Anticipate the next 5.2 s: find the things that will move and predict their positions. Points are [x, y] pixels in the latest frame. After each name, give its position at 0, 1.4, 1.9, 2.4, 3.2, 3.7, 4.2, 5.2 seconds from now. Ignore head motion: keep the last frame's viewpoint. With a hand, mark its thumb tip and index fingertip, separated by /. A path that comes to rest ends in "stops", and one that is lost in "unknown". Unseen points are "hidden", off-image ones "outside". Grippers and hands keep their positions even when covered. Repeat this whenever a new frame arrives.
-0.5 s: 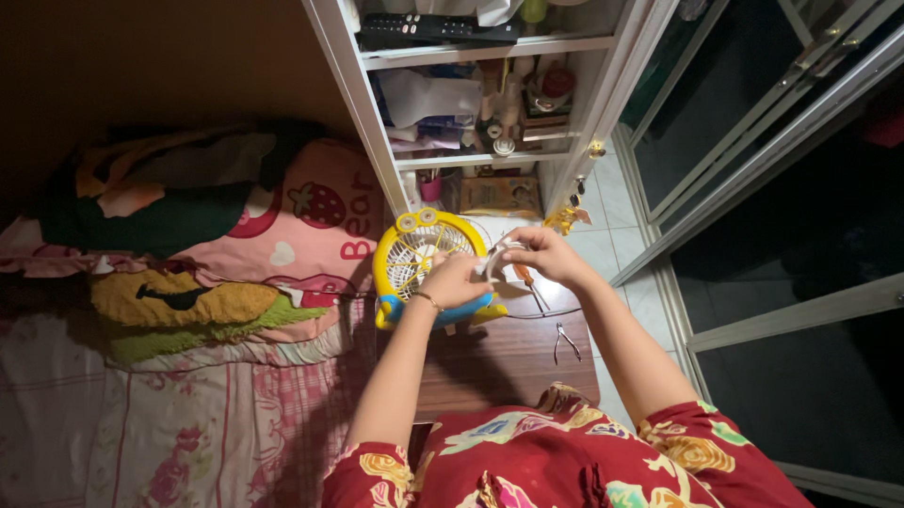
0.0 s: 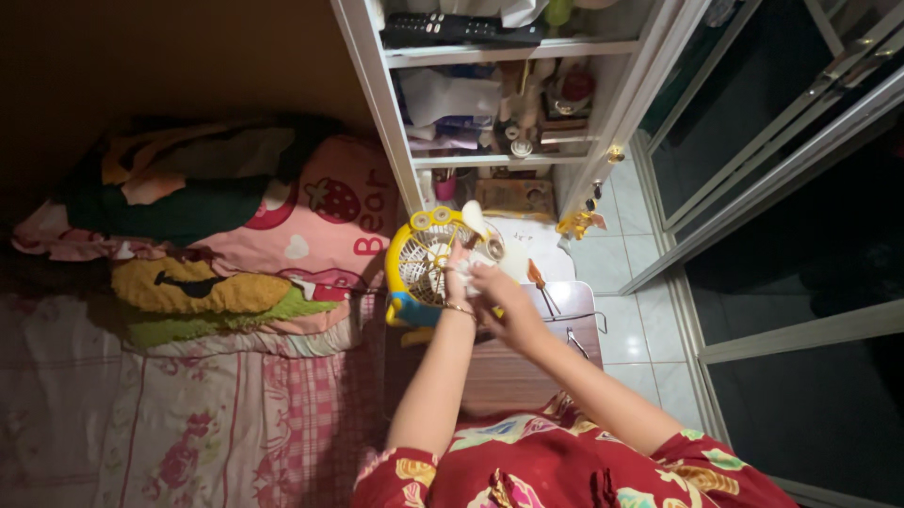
white three-blade fan propeller: [493, 248] [494, 252] [480, 238] [478, 246] [475, 274] [495, 287] [489, 281] [482, 267]
small crumpled white tissue: [472, 274] hidden [495, 257] [483, 265] [468, 237] [507, 231] [536, 226] [514, 245]
left hand: [461, 241]/[487, 233] [469, 239]/[487, 231] [474, 250]/[468, 236] [474, 256]/[465, 236] [487, 282]/[493, 273] [500, 299]/[500, 296] [487, 300]/[491, 280] [484, 280]/[485, 268]
right hand: [484, 302]/[478, 278] [485, 288]/[478, 278] [500, 273]/[495, 262] [488, 263]/[496, 256] [479, 266]/[477, 254] [480, 247]/[480, 236] [540, 233]/[545, 231] [518, 253]/[521, 244]

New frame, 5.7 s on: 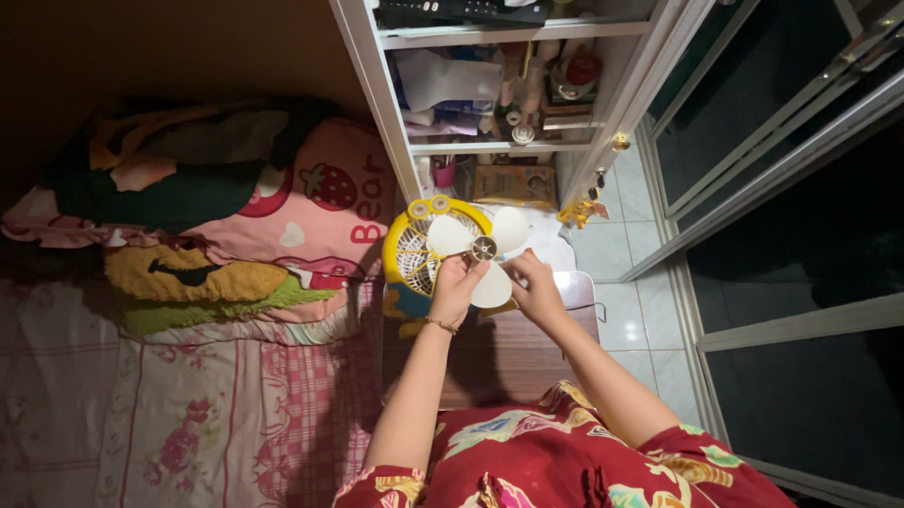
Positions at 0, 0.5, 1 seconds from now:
white three-blade fan propeller: [483, 248] [504, 266] [481, 263]
small crumpled white tissue: [511, 257] [519, 241] [528, 245]
right hand: [506, 274]/[507, 266] [524, 251]/[520, 238] [531, 248]/[531, 245]

